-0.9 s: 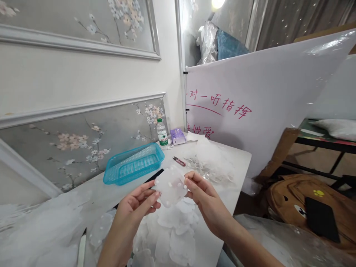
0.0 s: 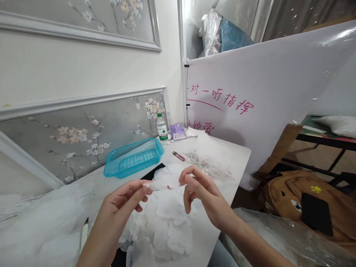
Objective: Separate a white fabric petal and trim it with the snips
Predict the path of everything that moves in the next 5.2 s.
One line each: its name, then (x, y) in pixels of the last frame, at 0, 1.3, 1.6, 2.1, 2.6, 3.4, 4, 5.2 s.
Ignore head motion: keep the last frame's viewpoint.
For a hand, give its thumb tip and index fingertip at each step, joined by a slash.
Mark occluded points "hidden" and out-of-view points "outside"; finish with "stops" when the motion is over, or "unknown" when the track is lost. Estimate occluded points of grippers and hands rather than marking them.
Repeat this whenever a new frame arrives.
white fabric petal: (165, 183) (149, 196) (150, 198) (137, 157) (143, 153) stops
white fabric petal: hidden hidden hidden hidden hidden (175, 170) (168, 187) (163, 189)
left hand: (148, 187)/(148, 189) (139, 195)/(124, 172) (139, 198)/(125, 174) (99, 195)/(88, 179) (99, 189)/(92, 179) (143, 186)/(136, 179) (157, 184)/(151, 191) (150, 182)/(144, 195)
right hand: (184, 176)/(183, 183) (171, 192)/(175, 179) (172, 196)/(172, 198) (144, 154)/(138, 156) (174, 178)/(176, 169) (181, 166)/(183, 166) (179, 177)/(180, 181) (176, 187)/(174, 175)

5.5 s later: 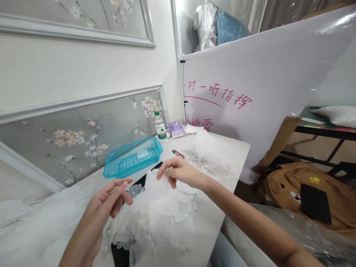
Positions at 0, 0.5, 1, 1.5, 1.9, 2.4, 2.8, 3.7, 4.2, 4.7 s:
white fabric petal: (155, 185) (138, 158) stops
white dotted fabric petal: hidden hidden (173, 173) (148, 175) (147, 184) (153, 192) (150, 192) (146, 191) stops
left hand: (128, 183)/(128, 188) (100, 184)/(103, 183) (112, 182)/(113, 182) (141, 183)/(138, 186) (138, 189)/(131, 206) (135, 192)/(138, 184) (133, 194)/(130, 180) (129, 193)/(128, 181) (130, 193)/(129, 181) (132, 194)/(125, 178)
right hand: (169, 175)/(158, 178) (166, 170)/(164, 162) (176, 173)/(175, 170) (157, 174)/(157, 175) (160, 176)/(162, 185) (163, 181)/(161, 178) (166, 193)/(159, 171) (162, 190)/(162, 178) (163, 184)/(156, 191) (157, 175)/(152, 186)

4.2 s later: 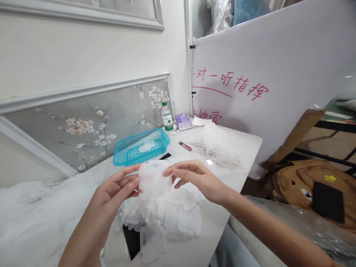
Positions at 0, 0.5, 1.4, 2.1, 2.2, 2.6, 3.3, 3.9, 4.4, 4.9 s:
white dotted fabric petal: (155, 178) (155, 178) (140, 169) (132, 173) (132, 174) (135, 180) stops
pink thread snips: (185, 146) (185, 146) (184, 146) (183, 136) (183, 136) (175, 165) (170, 178) stops
left hand: (140, 179)/(138, 169) (142, 180)/(134, 165) (153, 171)/(143, 166) (147, 171)/(136, 164) (148, 171)/(139, 164) (160, 174)/(147, 169) (154, 176)/(139, 177) (153, 177)/(135, 183) (154, 177)/(138, 177) (155, 177)/(139, 177)
right hand: (173, 171)/(166, 178) (166, 163)/(162, 173) (184, 148)/(185, 147) (185, 140)/(184, 139) (184, 140)/(183, 137) (176, 174)/(179, 180) (172, 187)/(178, 192) stops

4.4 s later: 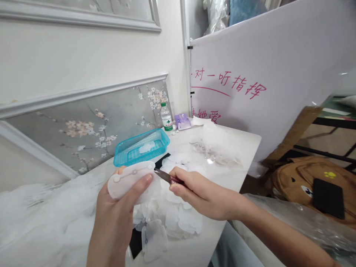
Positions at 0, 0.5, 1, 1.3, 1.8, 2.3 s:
right hand: (171, 188)/(177, 191) (172, 187)/(177, 192) (174, 181)/(183, 189) (173, 183)/(182, 191) (170, 190)/(178, 193) (171, 190)/(178, 194)

